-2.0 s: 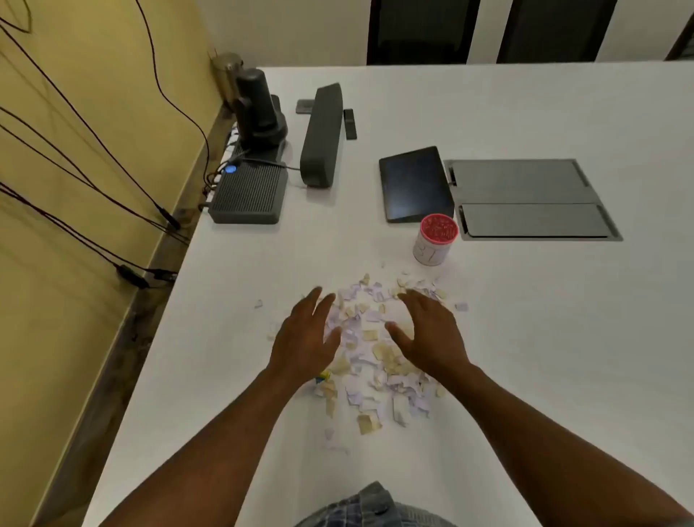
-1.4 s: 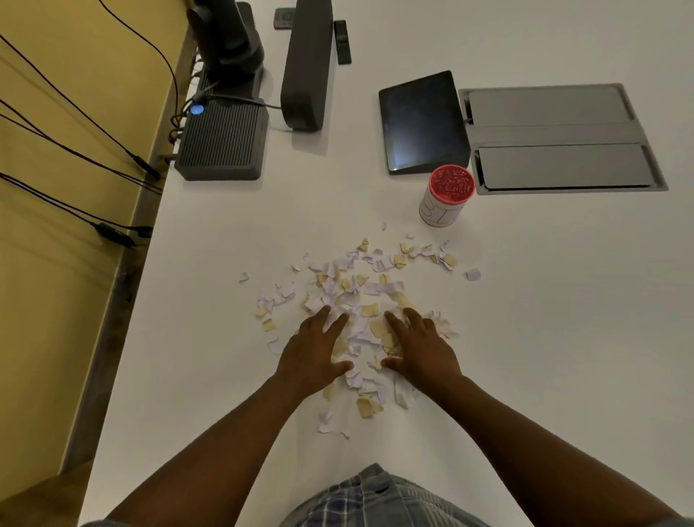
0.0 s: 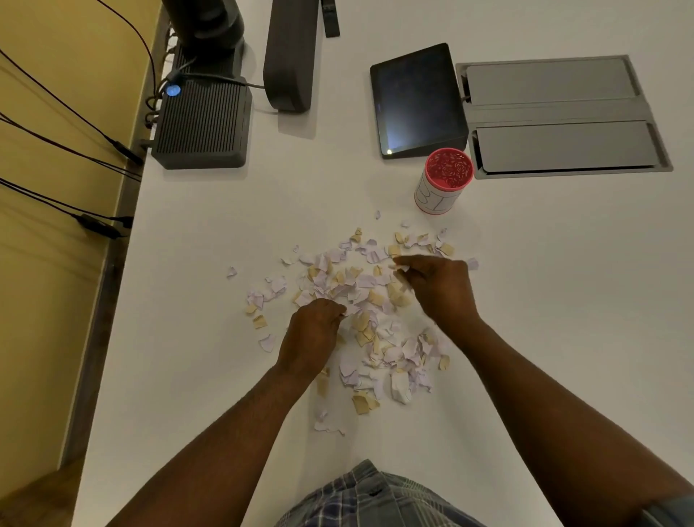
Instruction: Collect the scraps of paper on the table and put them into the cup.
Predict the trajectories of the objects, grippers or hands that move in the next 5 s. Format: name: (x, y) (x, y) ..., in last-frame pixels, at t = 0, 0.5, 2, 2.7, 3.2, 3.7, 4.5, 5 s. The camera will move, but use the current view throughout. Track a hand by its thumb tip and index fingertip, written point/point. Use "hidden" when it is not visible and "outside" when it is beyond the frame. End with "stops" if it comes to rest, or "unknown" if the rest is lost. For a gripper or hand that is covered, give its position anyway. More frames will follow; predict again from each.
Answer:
pile of paper scraps: (371, 324) (371, 324) (380, 332) (380, 327) (383, 331) (380, 323) (380, 329) (380, 329)
handful of paper scraps: (399, 268) (453, 164) hidden hidden hidden hidden hidden hidden
handful of paper scraps: (342, 313) (339, 315) (473, 149) hidden hidden hidden hidden hidden
handful of paper scraps: hidden hidden hidden (412, 336) (428, 299) (450, 175) (434, 164) hidden
handful of paper scraps: hidden hidden hidden hidden hidden (358, 284) (370, 296) (407, 229)
left hand: (339, 313)/(343, 306) (337, 315)/(343, 310) (470, 151)/(465, 142) (453, 183)/(456, 159) (389, 222)/(393, 209) (355, 300)/(355, 286) (368, 296)/(369, 296) (403, 225)/(402, 219)
right hand: (403, 268)/(399, 257) (456, 151)/(455, 144) (392, 369)/(417, 308) (423, 348)/(413, 333) (426, 302)/(424, 288) (447, 174)/(449, 160) (437, 171)/(445, 154) (453, 221)/(449, 215)

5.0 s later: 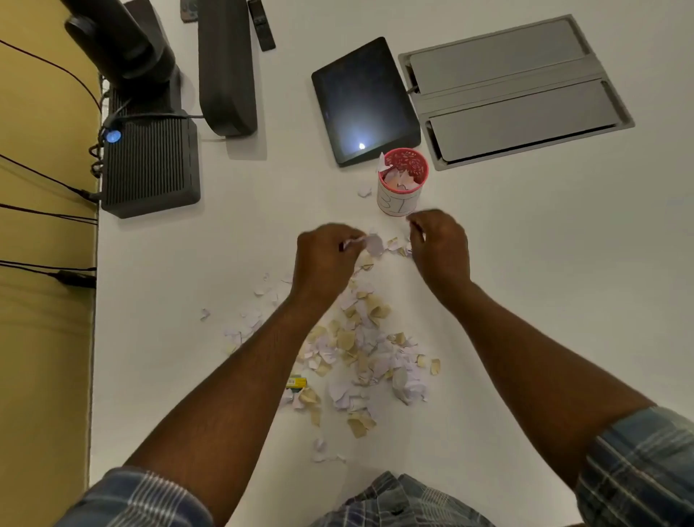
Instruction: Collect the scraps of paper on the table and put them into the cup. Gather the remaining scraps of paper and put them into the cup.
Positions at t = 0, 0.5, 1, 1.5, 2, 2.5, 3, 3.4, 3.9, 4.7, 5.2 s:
pile of paper scraps: (360, 348) (360, 348) (360, 348) (360, 348) (360, 348) (360, 348) (360, 348) (360, 348) (372, 350) (353, 381) (337, 380)
handful of paper scraps: (367, 243) (415, 172) hidden hidden hidden hidden hidden hidden hidden hidden hidden
left hand: (362, 240)/(361, 234) (416, 167)/(405, 155) (417, 174)/(415, 154) (340, 202)/(342, 192) (362, 208)/(365, 189) (359, 221)/(362, 197) (362, 222)/(362, 209) (358, 242)/(354, 244) (351, 290)/(354, 291) (329, 374)/(334, 349) (256, 423)/(212, 379)
right hand: (415, 224)/(411, 218) (393, 313)/(396, 297) (396, 305)/(401, 288) (410, 254)/(426, 228) (380, 257)/(384, 244) (378, 148)/(387, 126) (382, 151)/(383, 156) (394, 163)/(400, 157) (369, 277)/(372, 251) (379, 349)/(370, 321) (389, 429)/(433, 360)

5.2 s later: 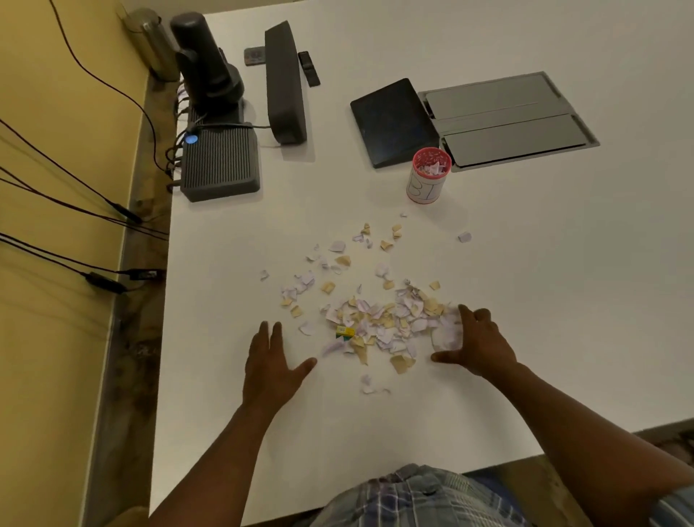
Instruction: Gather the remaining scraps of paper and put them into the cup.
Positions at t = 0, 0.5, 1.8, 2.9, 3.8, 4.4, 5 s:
pile of paper scraps: (382, 324) (368, 318) (381, 303) (386, 292) stops
yellow and green paper scrap: (345, 331) (345, 331) (363, 299) (368, 248) (400, 193) hidden hidden
handful of paper scraps: hidden hidden (391, 291) (428, 164) (431, 165) hidden hidden
left hand: (314, 358)/(274, 323) (344, 356)/(300, 304) (369, 298)/(373, 293) (374, 250)/(373, 242) (404, 197)/(404, 189) (442, 169)/(435, 159) (436, 168)/(441, 162)
right hand: (429, 360)/(461, 309) (383, 345)/(406, 305) (399, 293)/(391, 294) (425, 167)/(432, 152) (454, 181)/(454, 181) (449, 260)/(447, 245) (452, 246)/(446, 243)

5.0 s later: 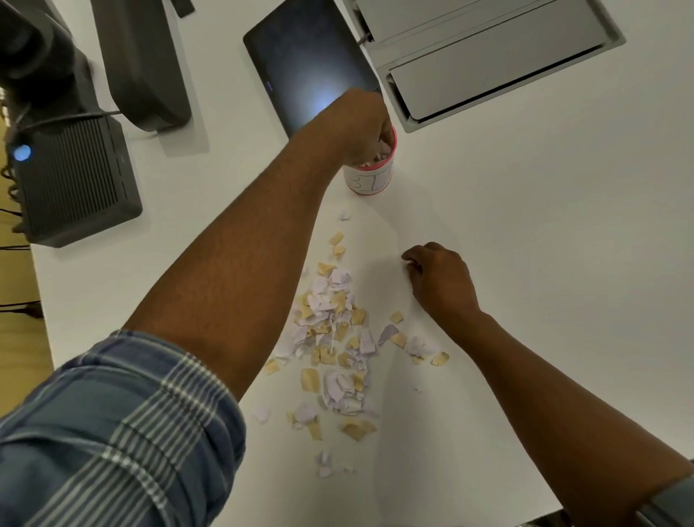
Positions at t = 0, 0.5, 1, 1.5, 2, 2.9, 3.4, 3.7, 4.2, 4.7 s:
pile of paper scraps: (334, 339) (334, 339) (327, 338) (323, 325) (326, 317) stops
handful of paper scraps: hidden hidden hidden (330, 328) (371, 272) (354, 143) hidden hidden hidden hidden
handful of paper scraps: hidden hidden hidden (313, 337) (286, 331) (287, 335) (287, 336) (286, 336) (286, 281) (374, 134)
left hand: (372, 153)/(380, 136) (294, 355)/(277, 323) (359, 446)/(306, 379) (322, 341)/(315, 313) (295, 326)/(292, 319) (291, 333)/(293, 325) (293, 331)/(294, 324) (293, 332)/(294, 325) (310, 277)/(307, 272) (380, 132)/(372, 121)
right hand: (412, 261)/(405, 254) (404, 357)/(436, 297) (358, 380)/(373, 300) (344, 348)/(330, 324) (370, 283)/(368, 272) (357, 153)/(359, 132) (367, 159)/(364, 129) (371, 156)/(365, 130) (384, 173)/(387, 162) (385, 269)/(402, 233)

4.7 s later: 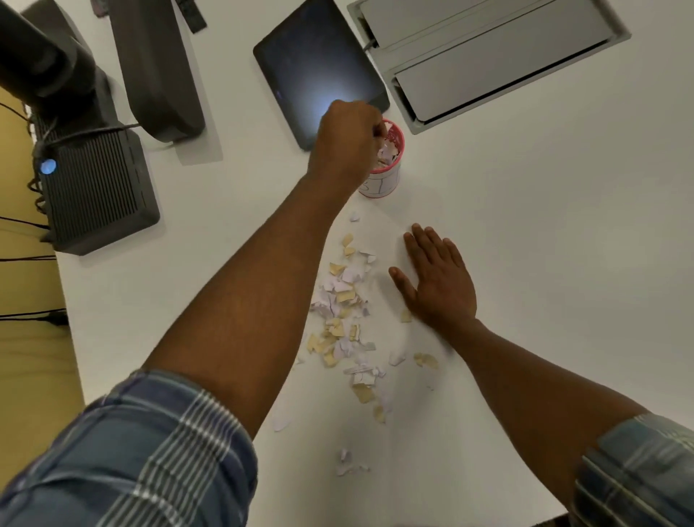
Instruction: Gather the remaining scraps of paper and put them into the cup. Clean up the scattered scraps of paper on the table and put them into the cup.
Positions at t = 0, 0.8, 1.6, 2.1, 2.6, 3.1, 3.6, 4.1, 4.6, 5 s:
pile of paper scraps: (343, 321) (343, 321) (343, 321) (334, 320) (337, 346) (329, 352) (350, 380) stops
handful of paper scraps: (382, 136) (392, 154) hidden hidden hidden hidden hidden hidden hidden hidden
handful of paper scraps: hidden hidden hidden hidden hidden hidden (367, 349) (375, 240) (372, 147) (364, 147)
handful of paper scraps: hidden hidden hidden hidden hidden hidden (304, 374) (289, 332) stops
left hand: (387, 133)/(379, 124) (377, 154)/(388, 143) (254, 356)/(226, 335) (258, 318)/(224, 294) (307, 367)/(302, 347) (330, 364)/(308, 337) (305, 372)/(310, 377) (295, 330)/(289, 324) (292, 335)/(290, 336) (293, 330)/(293, 330)
right hand: (395, 267)/(412, 232) (404, 262)/(414, 232) (387, 269)/(406, 229) (312, 262)/(318, 223) (347, 321)/(343, 316) (345, 359)/(330, 323) (370, 344)/(361, 337) (375, 220)/(370, 215) (369, 132)/(381, 128) (366, 153)/(372, 134)

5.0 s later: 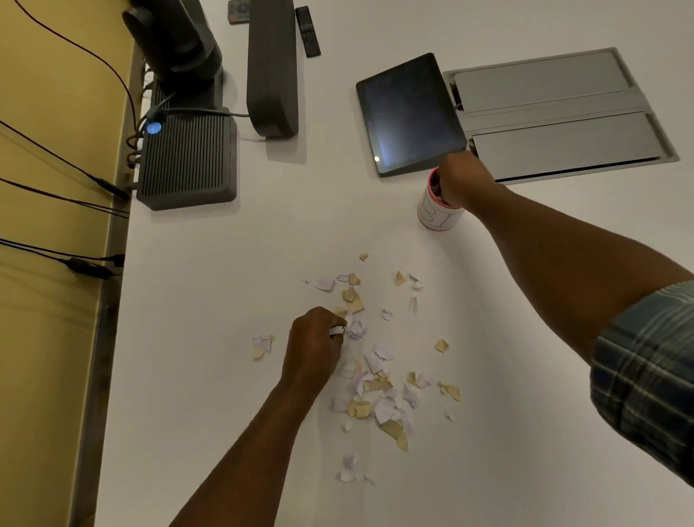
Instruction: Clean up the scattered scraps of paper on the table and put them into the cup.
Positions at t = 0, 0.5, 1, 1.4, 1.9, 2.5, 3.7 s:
pile of paper scraps: (377, 391) (377, 391) (377, 391) (377, 391) (375, 388) (362, 398) (386, 395)
handful of paper scraps: (336, 330) (343, 327) (369, 282) (441, 187) (464, 193) hidden hidden
left hand: (340, 327)/(340, 327) (348, 324)/(348, 321) (379, 285)/(384, 280) (448, 190)/(444, 185) (464, 195)/(458, 170) (460, 195)/(463, 169) (347, 327)/(355, 318)
right hand: (441, 192)/(449, 178) (444, 191)/(448, 176) (469, 208)/(477, 198) (434, 332)/(448, 305) (382, 409)/(387, 356) (379, 397)/(369, 381) (455, 192)/(455, 180)

